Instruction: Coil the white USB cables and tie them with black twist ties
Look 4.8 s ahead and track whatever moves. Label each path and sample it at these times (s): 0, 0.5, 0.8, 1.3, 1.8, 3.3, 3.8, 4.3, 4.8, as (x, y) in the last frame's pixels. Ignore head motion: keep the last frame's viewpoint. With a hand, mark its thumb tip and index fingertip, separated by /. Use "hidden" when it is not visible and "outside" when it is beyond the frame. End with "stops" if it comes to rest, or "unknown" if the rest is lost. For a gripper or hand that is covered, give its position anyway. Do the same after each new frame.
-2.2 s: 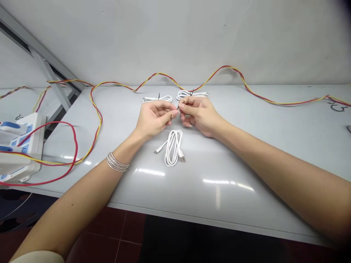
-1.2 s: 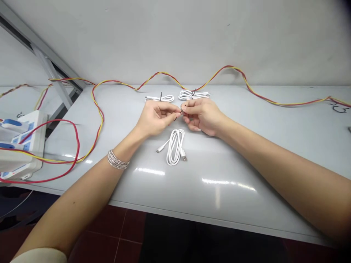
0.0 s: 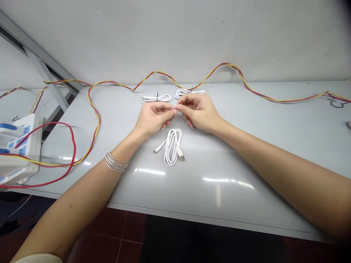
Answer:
left hand: (181, 113)/(176, 113) (182, 111)/(176, 112) (181, 113)/(175, 113) (178, 114)/(176, 114) (176, 110)/(171, 113) (178, 111)/(175, 112) (179, 111)/(175, 111) (176, 112)/(176, 112) (173, 113)/(174, 114)
right hand: (169, 109)/(180, 108) (173, 102)/(181, 109) (172, 102)/(181, 109) (174, 104)/(178, 104) (176, 105)/(176, 106) (178, 103)/(180, 107) (174, 106)/(180, 112) (176, 110)/(183, 115) (178, 112)/(182, 112)

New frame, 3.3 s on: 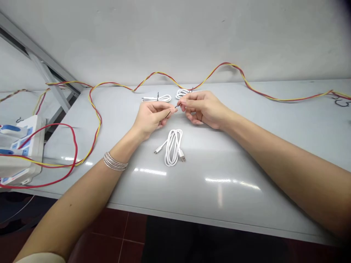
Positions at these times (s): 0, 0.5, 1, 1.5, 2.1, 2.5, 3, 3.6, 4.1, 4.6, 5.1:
right hand: (178, 104)/(180, 107) (175, 106)/(181, 112) (177, 110)/(184, 115) (179, 112)/(183, 112) (177, 116)/(185, 114) (172, 111)/(180, 112) (178, 106)/(181, 108) (176, 103)/(180, 107) (174, 102)/(181, 107) (176, 106)/(183, 110) (179, 102)/(183, 106)

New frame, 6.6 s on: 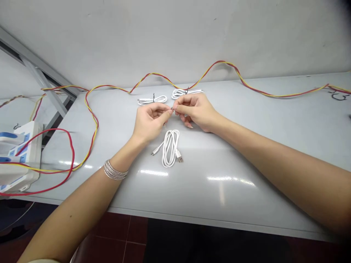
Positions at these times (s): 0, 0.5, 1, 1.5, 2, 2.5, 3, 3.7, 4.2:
black twist tie: (172, 110) (172, 111) (172, 112) (172, 117) (171, 116) (172, 114) stops
left hand: (176, 112)/(172, 113) (176, 114)/(173, 115) (176, 113)/(174, 116) (173, 120)/(173, 121) (173, 116)/(172, 119) (176, 117)/(172, 118) (176, 115)/(172, 118) (175, 114)/(172, 115) (178, 114)/(173, 115)
right hand: (168, 108)/(176, 110) (172, 111)/(178, 115) (172, 110)/(174, 113) (177, 118)/(176, 120) (174, 109)/(176, 117) (174, 112)/(176, 116) (170, 111)/(176, 113) (166, 110)/(173, 112) (170, 110)/(174, 111)

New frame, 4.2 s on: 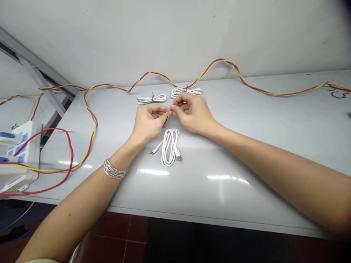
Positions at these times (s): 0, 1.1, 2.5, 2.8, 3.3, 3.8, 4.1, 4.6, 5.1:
black twist tie: (169, 112) (172, 114) (172, 107) (172, 107) (167, 102) (164, 103) (163, 104) stops
left hand: (177, 113)/(172, 114) (178, 113)/(173, 114) (175, 113)/(175, 111) (175, 112)/(175, 111) (173, 104)/(169, 105) (166, 98)/(165, 100) (165, 96)/(162, 98) (166, 100)/(164, 100) (166, 96)/(163, 100)
right hand: (170, 109)/(174, 110) (171, 106)/(175, 108) (169, 107)/(177, 110) (171, 112)/(174, 116) (168, 109)/(172, 114) (168, 112)/(168, 112) (167, 113)/(168, 112) stops

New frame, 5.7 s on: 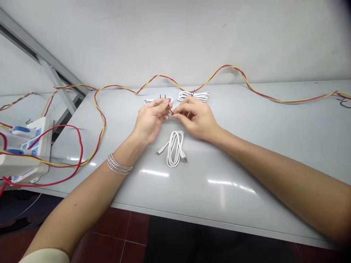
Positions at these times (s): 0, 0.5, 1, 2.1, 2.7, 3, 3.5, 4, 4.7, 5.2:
black twist tie: (169, 107) (168, 109) (169, 109) (171, 106) (170, 106) (171, 108) (177, 107) (179, 103) (182, 110) (179, 107)
left hand: (173, 99)/(170, 101) (171, 98)/(169, 103) (168, 95)/(166, 99) (169, 97)/(169, 101) (168, 95)/(167, 99) (168, 96)/(168, 103) (181, 103)/(176, 106) (184, 107)/(179, 109) (192, 115)/(187, 121) (186, 109)/(181, 110)
right hand: (175, 114)/(174, 116) (179, 114)/(173, 118) (176, 114)/(172, 114) (176, 112)/(175, 115) (175, 114)/(172, 108) (179, 111)/(174, 110) (181, 105)/(183, 103) (176, 102)/(181, 107) (182, 106)/(182, 110) (178, 104)/(182, 107)

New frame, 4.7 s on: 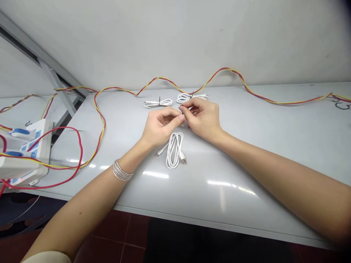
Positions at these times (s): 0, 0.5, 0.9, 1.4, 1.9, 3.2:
black twist tie: (182, 112) (178, 109) (178, 110) (178, 110) (177, 110) (173, 110)
left hand: (191, 117)/(186, 122) (185, 111)/(180, 112) (184, 111)/(179, 114) (182, 113)/(179, 116) (180, 114)/(177, 117) (172, 112)/(170, 112)
right hand: (181, 108)/(182, 111) (177, 106)/(181, 109) (180, 109)/(182, 112) (183, 110)/(184, 114) (183, 112)/(181, 115) (175, 118)/(174, 115)

